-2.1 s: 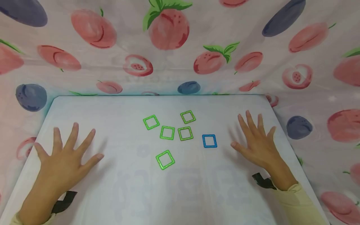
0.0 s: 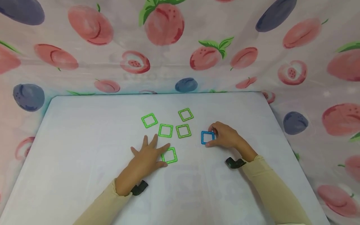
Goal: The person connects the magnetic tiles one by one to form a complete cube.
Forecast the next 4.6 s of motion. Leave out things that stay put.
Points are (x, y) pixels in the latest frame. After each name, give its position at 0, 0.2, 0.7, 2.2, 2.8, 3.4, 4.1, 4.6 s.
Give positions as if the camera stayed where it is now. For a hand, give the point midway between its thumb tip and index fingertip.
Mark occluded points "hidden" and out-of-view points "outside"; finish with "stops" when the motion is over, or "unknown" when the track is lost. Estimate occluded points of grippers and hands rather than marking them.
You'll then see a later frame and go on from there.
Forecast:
blue square magnetic tile: (208, 137) (207, 136) (208, 137) (179, 143) (176, 144) (175, 143) (171, 142) (167, 143)
left hand: (169, 156) (168, 156) (165, 157) (167, 155) (167, 154) (167, 154) (164, 140) (165, 140)
right hand: (208, 139) (209, 139) (212, 132) (184, 145) (179, 147) (179, 146) (176, 144) (173, 143)

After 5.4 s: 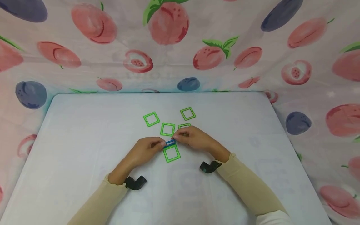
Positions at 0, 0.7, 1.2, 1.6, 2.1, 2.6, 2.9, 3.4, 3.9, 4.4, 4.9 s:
olive-green square magnetic tile: (184, 127) (186, 130) (186, 130) (189, 133) (187, 138) (182, 141) (181, 141) (180, 142) (178, 142) (175, 141) (173, 139)
right hand: (175, 138) (192, 127) (191, 128) (192, 129) (189, 135) (182, 138) (181, 139) (180, 142) (181, 142) (179, 143) (178, 140)

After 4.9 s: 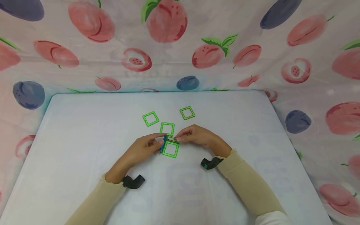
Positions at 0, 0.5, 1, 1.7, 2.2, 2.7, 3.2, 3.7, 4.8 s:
green square magnetic tile: (167, 129) (167, 129) (167, 129) (167, 129) (167, 130) (169, 129) (178, 131) (182, 143) (177, 147)
right hand: (178, 140) (176, 139) (175, 140) (174, 128) (171, 127) (176, 128) (182, 131) (185, 147) (178, 152)

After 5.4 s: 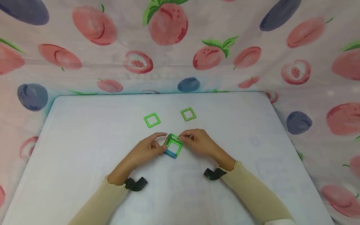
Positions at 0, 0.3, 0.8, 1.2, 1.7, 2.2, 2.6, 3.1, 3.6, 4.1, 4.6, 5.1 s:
green square magnetic tile: (152, 120) (152, 120) (152, 120) (152, 119) (154, 117) (180, 120) (187, 141) (181, 144) stops
right hand: (180, 139) (177, 135) (161, 116) (153, 116) (158, 114) (184, 118) (190, 145) (182, 152) (180, 147) (178, 138) (179, 138) (176, 143)

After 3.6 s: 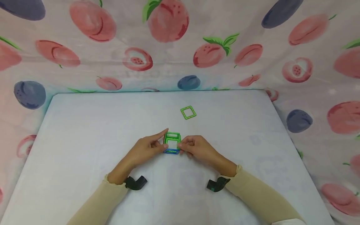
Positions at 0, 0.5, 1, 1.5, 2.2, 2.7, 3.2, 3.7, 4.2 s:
lime-green square magnetic tile: (188, 112) (188, 112) (188, 112) (188, 112) (189, 112) (187, 116) (187, 122) (174, 140) (174, 141)
right hand: (180, 146) (178, 137) (179, 137) (176, 142) (195, 109) (193, 114) (191, 119) (178, 133) (175, 135)

